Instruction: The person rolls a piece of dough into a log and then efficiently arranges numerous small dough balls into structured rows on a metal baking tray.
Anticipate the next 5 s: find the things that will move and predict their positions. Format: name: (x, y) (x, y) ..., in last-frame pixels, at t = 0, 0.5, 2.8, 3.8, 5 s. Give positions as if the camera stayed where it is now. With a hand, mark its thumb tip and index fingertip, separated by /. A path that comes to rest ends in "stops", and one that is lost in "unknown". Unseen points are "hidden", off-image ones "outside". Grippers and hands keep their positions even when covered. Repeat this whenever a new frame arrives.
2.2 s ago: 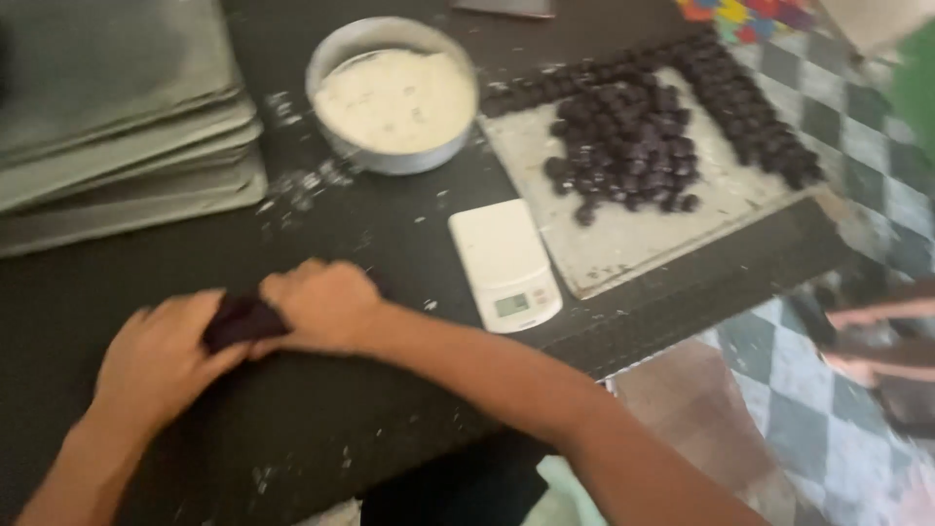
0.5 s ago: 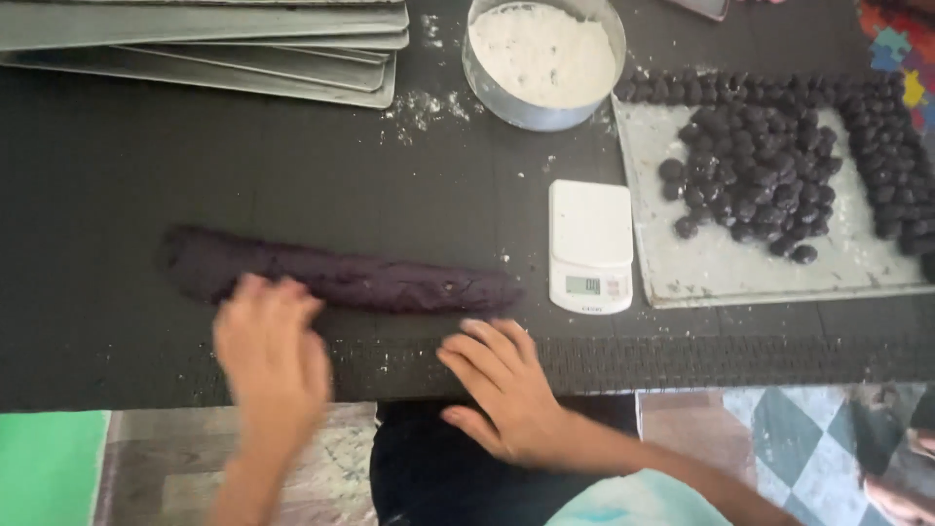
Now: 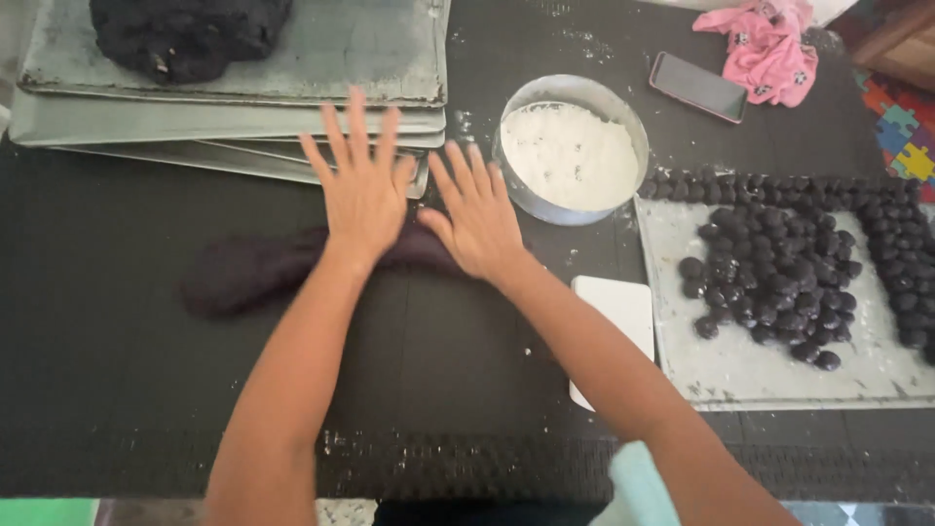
dark purple dough piece: (351, 253) (382, 389) hidden (517, 388) hidden
metal baking tray with dough balls: (796, 289) (796, 289) (796, 289) (796, 289) (858, 328)
left hand: (411, 158)/(395, 106) (389, 437)/(390, 393) unknown
right hand: (420, 213)/(432, 157) (466, 509)/(477, 427) (780, 483)/(787, 416) (919, 419)/outside outside

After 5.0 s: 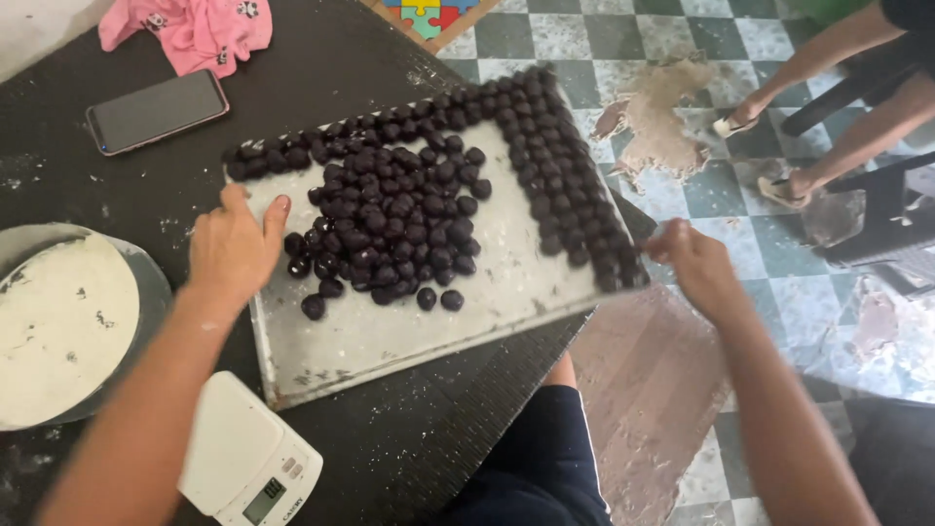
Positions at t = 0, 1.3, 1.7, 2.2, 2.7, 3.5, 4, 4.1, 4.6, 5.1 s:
small dark dough ball: hidden (579, 300) (626, 288) (628, 290) hidden hidden hidden hidden hidden hidden
small dark dough ball: hidden hidden hidden hidden hidden hidden (554, 279) (568, 324) hidden hidden
left hand: (276, 196)/(238, 195) (548, 281)/(548, 272) (557, 284)/(571, 266) (495, 210)/(487, 199) (571, 293)/(575, 284) (461, 187)/(456, 169) (536, 289)/(544, 269) (556, 330)/(569, 310) (579, 324)/(577, 324) (420, 208)/(410, 207)
right hand: (674, 212)/(647, 242) (584, 311)/(584, 289) (625, 302)/(636, 281) (632, 300)/(641, 285) (593, 301)/(594, 285) (481, 192)/(477, 182) (594, 323)/(602, 308) (589, 331)/(598, 316) (592, 324)/(592, 315) (574, 398)/(568, 386)

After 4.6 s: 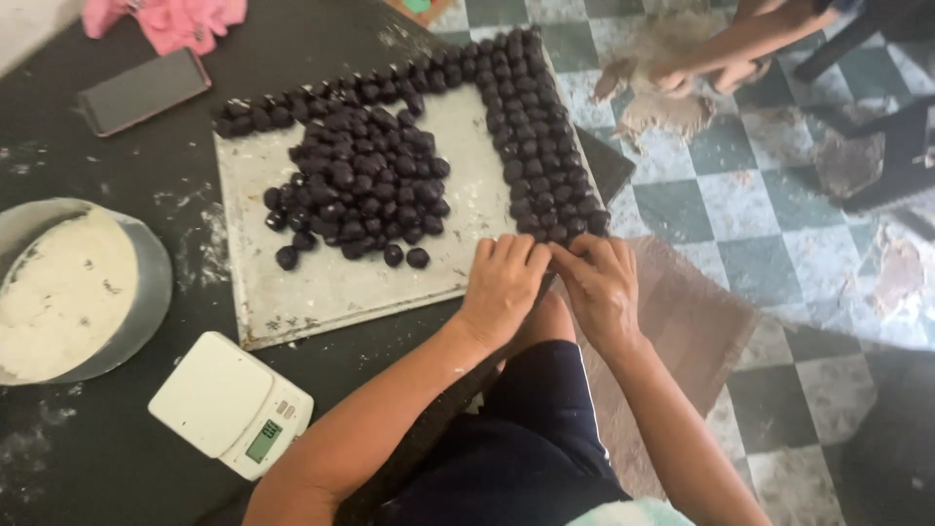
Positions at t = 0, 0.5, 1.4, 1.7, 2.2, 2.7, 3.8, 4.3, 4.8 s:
metal baking tray with dough balls: (406, 190) (406, 190) (403, 198) (434, 206) (451, 240) (442, 242) stops
left hand: (543, 259)/(541, 260) (377, 152)/(368, 153) (200, 75)/(223, 107) (224, 91)/(242, 129) (246, 130)/(252, 158) (459, 166)/(456, 145) (459, 129)/(455, 124) (440, 187)/(439, 162) (442, 163)/(431, 143)
right hand: (556, 258)/(554, 249) (545, 334)/(540, 324) (590, 138)/(600, 139) (596, 137)/(605, 153) (618, 169)/(653, 214) (467, 202)/(467, 185) (512, 135)/(510, 121) (465, 194)/(456, 169) (469, 186)/(465, 169)

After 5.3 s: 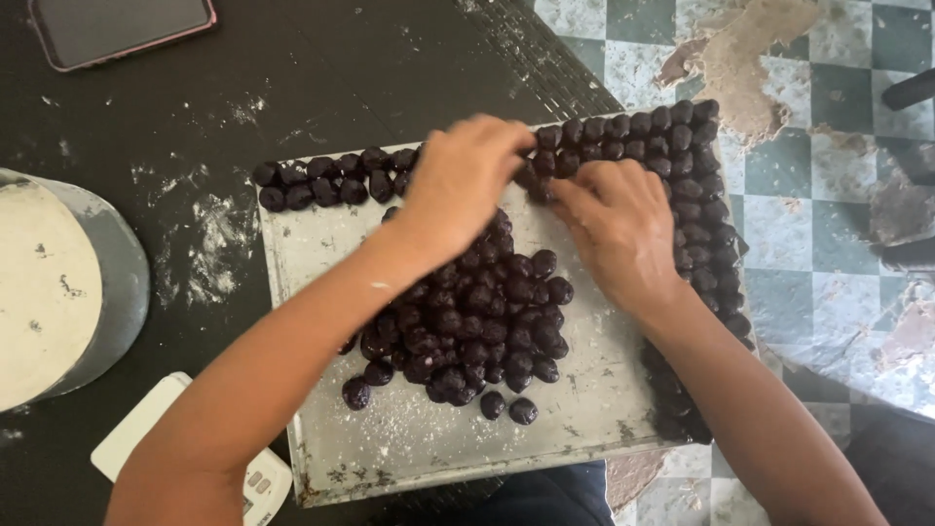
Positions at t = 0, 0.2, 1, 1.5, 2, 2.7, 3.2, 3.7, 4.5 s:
left hand: (520, 167)/(530, 155) (487, 191)/(488, 179) (485, 217)/(479, 196) (471, 186)/(477, 182) (366, 235)/(382, 218) (341, 284)/(349, 262) (337, 261)/(322, 231) (262, 232)/(244, 219) (350, 282)/(341, 249)
right hand: (562, 200)/(560, 189) (554, 191)/(554, 183) (518, 220)/(521, 204) (514, 203)/(513, 193) (464, 229)/(452, 210) (430, 243)/(413, 243) (353, 216)/(336, 193) (298, 225)/(288, 213) (400, 258)/(385, 237)

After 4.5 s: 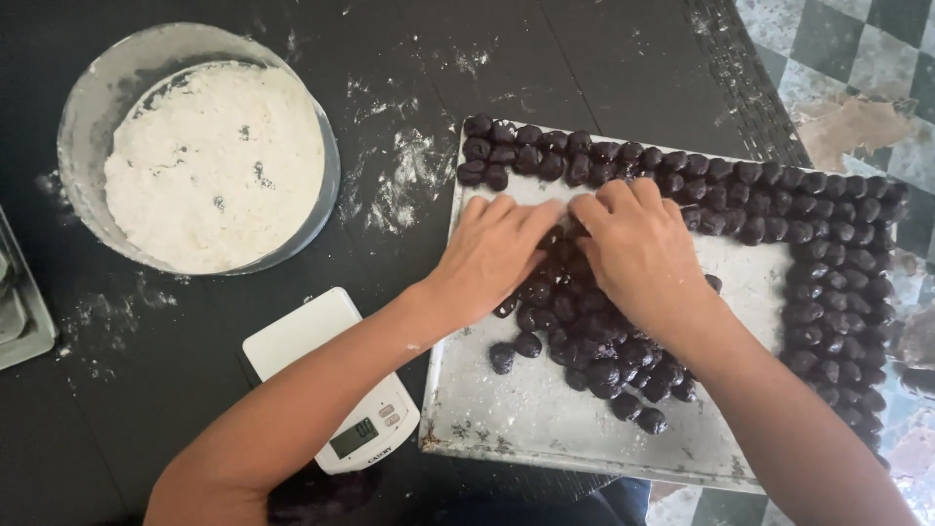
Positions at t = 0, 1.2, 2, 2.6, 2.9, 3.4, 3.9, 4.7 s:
left hand: (542, 253)/(553, 220) (497, 190)/(506, 161) (652, 222)/(654, 206) (669, 236)/(681, 213) (777, 265)/(793, 255) (789, 259)/(811, 253) (679, 220)/(677, 223) (654, 279)/(668, 235)
right hand: (593, 245)/(589, 222) (561, 196)/(563, 181) (669, 234)/(666, 217) (738, 250)/(745, 240) (808, 273)/(818, 264) (816, 263)/(828, 266) (747, 267)/(729, 253) (746, 354)/(754, 326)

